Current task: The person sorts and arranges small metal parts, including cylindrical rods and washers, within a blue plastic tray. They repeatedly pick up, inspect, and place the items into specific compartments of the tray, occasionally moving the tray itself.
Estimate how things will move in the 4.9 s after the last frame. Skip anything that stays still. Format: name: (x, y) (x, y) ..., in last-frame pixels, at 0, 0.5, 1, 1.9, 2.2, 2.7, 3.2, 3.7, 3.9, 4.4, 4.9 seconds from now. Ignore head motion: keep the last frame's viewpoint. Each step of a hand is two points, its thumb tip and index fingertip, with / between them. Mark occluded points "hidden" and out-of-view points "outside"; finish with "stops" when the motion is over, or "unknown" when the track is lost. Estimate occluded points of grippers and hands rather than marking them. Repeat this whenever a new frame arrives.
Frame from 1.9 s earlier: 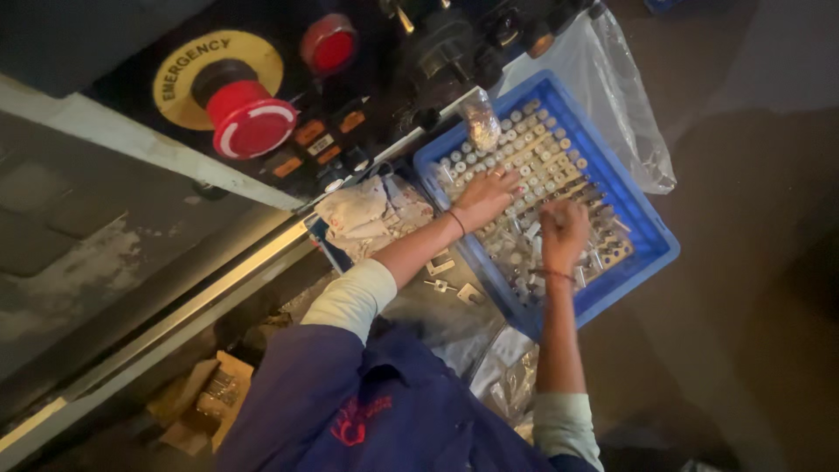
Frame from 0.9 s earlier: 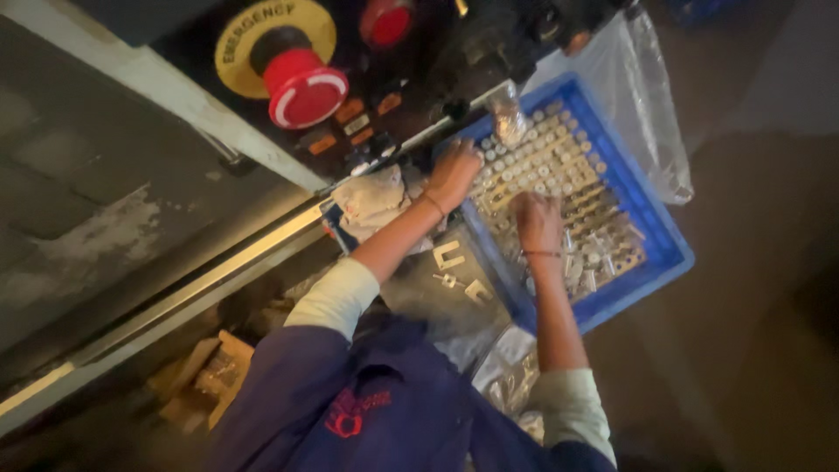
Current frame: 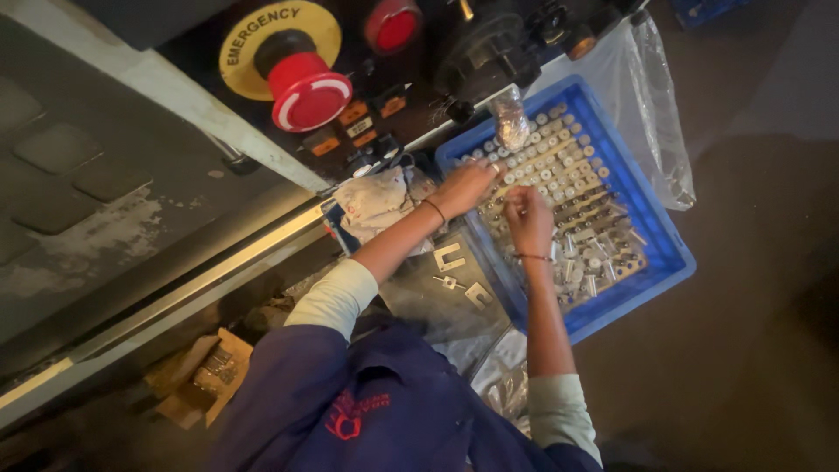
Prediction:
left hand: (492, 180)/(500, 170) (493, 190)/(491, 190) (486, 152)/(485, 159) (491, 169)/(486, 154) (496, 171)/(487, 157) (490, 190)/(485, 181) (479, 202)/(477, 186) (480, 191)/(467, 181) (473, 190)/(465, 183) (480, 191)/(476, 186) (506, 188)/(504, 197)
right hand: (511, 202)/(515, 195) (519, 200)/(523, 192) (511, 193)/(512, 188) (500, 193)/(503, 186) (501, 197)/(503, 196) (515, 204)/(513, 195) (491, 227)/(494, 211) (477, 215)/(482, 183) (478, 216)/(480, 195) (498, 238)/(489, 222) (504, 201)/(507, 181)

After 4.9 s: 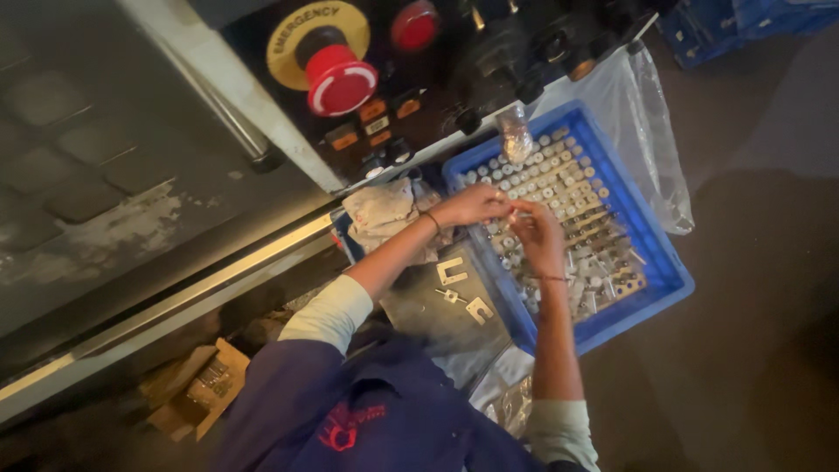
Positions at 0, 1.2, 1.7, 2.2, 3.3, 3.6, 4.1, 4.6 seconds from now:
handful of small metal bushings: (506, 203) (476, 184) (471, 186) (472, 183) (482, 190) (482, 190) (496, 210) hidden
left hand: (512, 208)/(509, 217) (493, 197)/(491, 184) (487, 191)/(485, 180) (489, 190)/(486, 182) (497, 206)/(492, 192) (495, 205)/(495, 192) (499, 219)/(502, 202) (502, 179)/(504, 183)
right hand: (510, 220)/(514, 201) (482, 232)/(476, 226) (485, 223)/(484, 207) (484, 222)/(480, 207) (490, 230)/(492, 220) (524, 218)/(532, 209) (516, 216)/(515, 212) (497, 220)/(501, 218)

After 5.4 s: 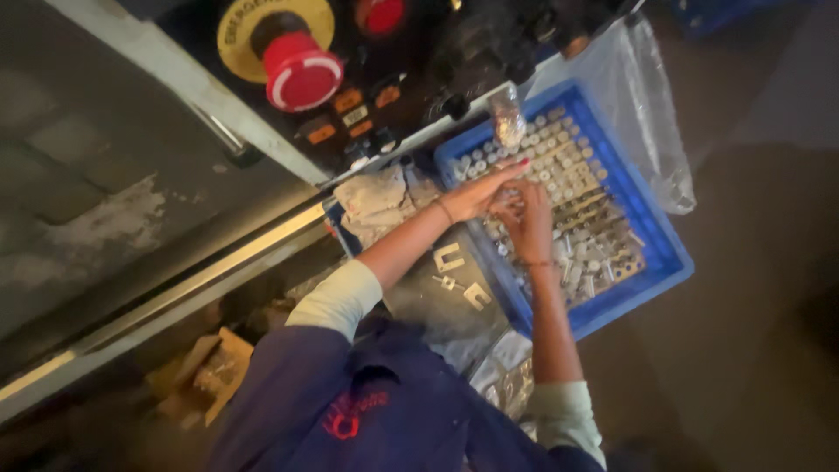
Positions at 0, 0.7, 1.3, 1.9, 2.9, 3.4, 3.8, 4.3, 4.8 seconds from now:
crumpled beige rag: (379, 203) (379, 203) (379, 203) (379, 203) (379, 203) (379, 203) (374, 213) (433, 177) (450, 165)
left hand: (519, 168)/(526, 166) (493, 224)/(489, 205) (497, 201)/(504, 192) (493, 204)/(509, 195) (500, 210)/(505, 205) (496, 202)/(506, 193) (436, 214)/(444, 191) (432, 188)/(435, 155) (391, 213)/(399, 200)
right hand: (497, 211)/(508, 190) (514, 215)/(517, 206) (520, 214)/(526, 213) (502, 217)/(509, 213) (509, 244)/(508, 222) (493, 230)/(489, 219) (487, 228)/(502, 203) (429, 218)/(448, 186) (454, 136)/(489, 112)

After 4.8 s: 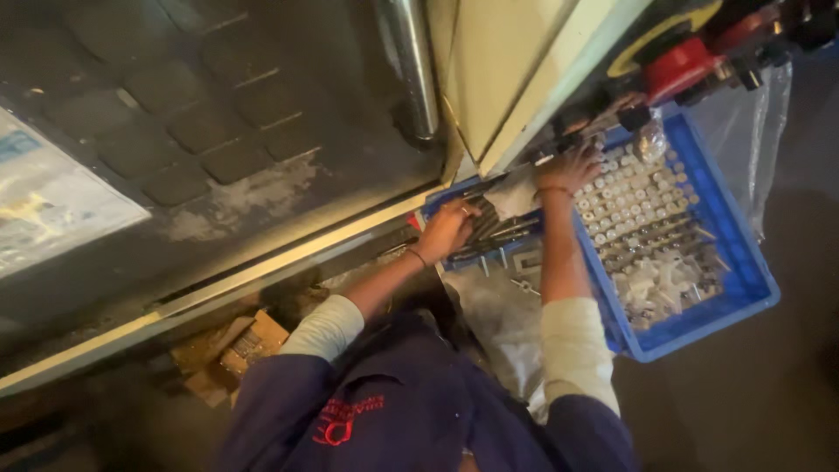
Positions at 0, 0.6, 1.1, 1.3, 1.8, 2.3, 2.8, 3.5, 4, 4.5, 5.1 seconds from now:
crumpled beige rag: (527, 184) (548, 170) stops
long steel rod: hidden hidden hidden hidden (517, 231) (559, 257) (561, 350) (561, 323) (557, 297) (542, 303) (524, 309)
left hand: (468, 226)/(478, 215) (480, 219)/(467, 202) (480, 197)/(477, 194) (482, 206)/(469, 213) (496, 244)/(495, 244) (541, 252)/(549, 244) (508, 311)/(504, 293) (516, 251)/(509, 241) (510, 269)/(507, 263) (516, 276)/(511, 275) (516, 267)/(512, 267)
right hand: (538, 156)/(579, 137) (597, 187)/(613, 172) (543, 231)/(544, 221) (518, 223)/(519, 212) (520, 214)/(515, 206) (556, 256)/(539, 269) (551, 350)/(556, 361) (561, 314)/(551, 323) (557, 290)/(560, 289) (543, 281)/(548, 278) (502, 318)/(498, 306)

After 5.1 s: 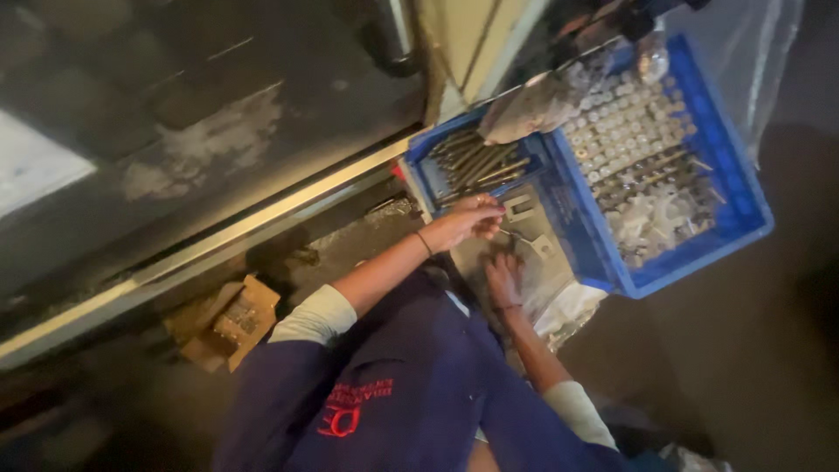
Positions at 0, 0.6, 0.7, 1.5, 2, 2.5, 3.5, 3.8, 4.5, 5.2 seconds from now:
left hand: (501, 213)/(497, 213) (323, 230)/(331, 225) (278, 242)/(287, 237) (385, 234)/(390, 224) (529, 228)/(541, 222) (608, 199)/(622, 184) (619, 183)/(616, 181) (619, 183)/(622, 179) (639, 174)/(650, 166) (678, 148)/(682, 149)
right hand: (490, 268)/(486, 257) (340, 244)/(328, 241) (299, 254)/(287, 254) (401, 224)/(394, 219) (632, 222)/(636, 208) (628, 182)/(636, 182) (697, 157)/(710, 138) (700, 185)/(704, 177) (688, 162)/(701, 158) (655, 177)/(673, 170)

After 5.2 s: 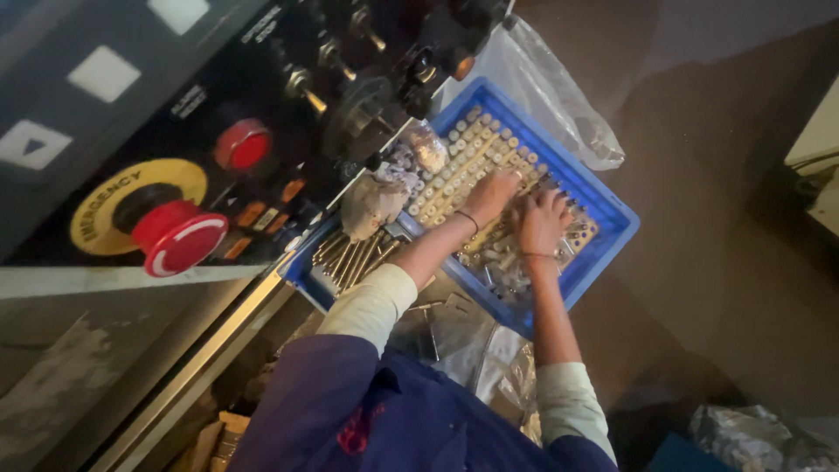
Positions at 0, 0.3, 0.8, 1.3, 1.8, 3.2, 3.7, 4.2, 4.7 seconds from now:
left hand: (516, 185)/(521, 183) (506, 197)/(520, 192) (480, 204)/(490, 199) (487, 224)/(495, 214) (490, 220)/(497, 211) (488, 188)/(494, 192) (482, 222)/(495, 210) (481, 235)/(495, 219) (468, 241)/(488, 218)
right hand: (513, 215)/(525, 203) (510, 216)/(524, 206) (506, 215)/(522, 202) (515, 214)/(517, 207) (516, 216)/(516, 205) (532, 198)/(538, 189) (529, 187)/(535, 177) (532, 224)/(540, 211) (545, 254)/(553, 243)

